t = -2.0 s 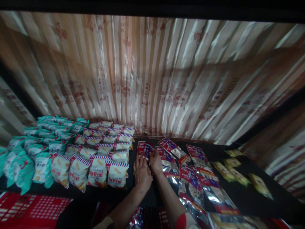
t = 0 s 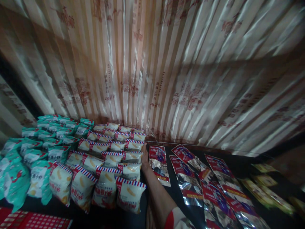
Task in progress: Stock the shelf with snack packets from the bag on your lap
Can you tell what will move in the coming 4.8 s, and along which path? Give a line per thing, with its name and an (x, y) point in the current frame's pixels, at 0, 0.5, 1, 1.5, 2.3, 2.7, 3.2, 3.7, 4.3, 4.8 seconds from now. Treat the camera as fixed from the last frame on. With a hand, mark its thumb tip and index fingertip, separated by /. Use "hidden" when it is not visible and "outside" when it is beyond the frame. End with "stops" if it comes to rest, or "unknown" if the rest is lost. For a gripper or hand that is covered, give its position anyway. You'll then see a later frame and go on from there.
red and silver foil snack packet: (159, 165) (154, 162) (153, 160) (151, 154) (149, 153) (148, 153) (148, 150) stops

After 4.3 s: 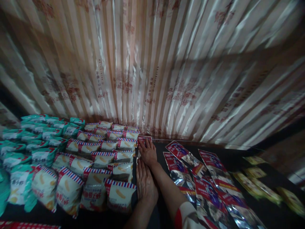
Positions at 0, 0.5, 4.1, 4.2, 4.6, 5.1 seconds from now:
left hand: (149, 174)/(146, 162) (150, 175)/(146, 162) outside outside outside outside

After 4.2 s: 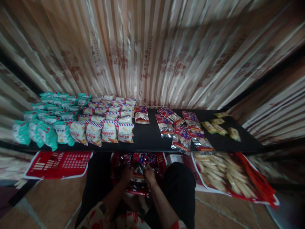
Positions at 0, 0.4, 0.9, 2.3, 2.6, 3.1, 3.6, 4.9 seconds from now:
red and silver foil snack packet: (138, 175) (137, 176) (137, 187) (151, 163) (152, 148) (149, 134) (146, 122) (144, 115)
left hand: (131, 168)/(133, 167) (138, 164)/(136, 169) (140, 169)/(138, 170) (147, 156)/(146, 156) (145, 147)/(145, 145) (144, 141)/(139, 133) (145, 137)/(140, 129) (143, 135)/(141, 127)

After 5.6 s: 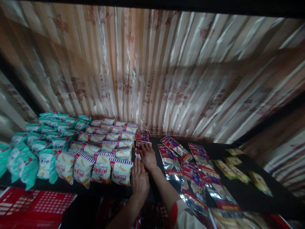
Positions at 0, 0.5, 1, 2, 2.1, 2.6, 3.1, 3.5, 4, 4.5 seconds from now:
left hand: (142, 172)/(142, 161) (143, 173)/(142, 162) (144, 173)/(142, 162) (146, 173)/(145, 162) (148, 174)/(147, 164) (147, 174)/(145, 164) (148, 174)/(146, 164) (148, 173)/(145, 164) (143, 175)/(143, 162) (145, 173)/(143, 162)
right hand: (141, 151)/(141, 144) (139, 150)/(140, 143) (139, 150)/(140, 143) (137, 145)/(137, 137) (136, 145)/(137, 135) (129, 144)/(130, 134) unknown

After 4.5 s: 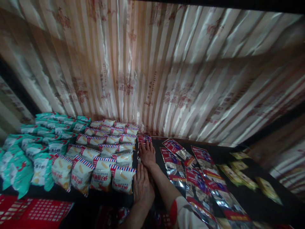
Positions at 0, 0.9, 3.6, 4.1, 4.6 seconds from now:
left hand: (148, 180)/(145, 167) (148, 179)/(146, 168) outside/(116, 225) outside unknown
right hand: (141, 150)/(142, 142) (157, 179)/(154, 170) outside outside outside

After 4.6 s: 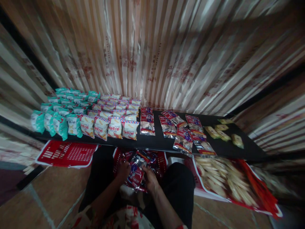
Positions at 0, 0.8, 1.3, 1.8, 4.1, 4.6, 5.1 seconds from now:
red and silver foil snack packet: (137, 173) (144, 171) (138, 178) (147, 179) (156, 163) (155, 156) (153, 150)
right hand: (142, 165)/(143, 165) (146, 173)/(146, 170) (148, 178)/(141, 173) (150, 185)/(144, 178) unknown

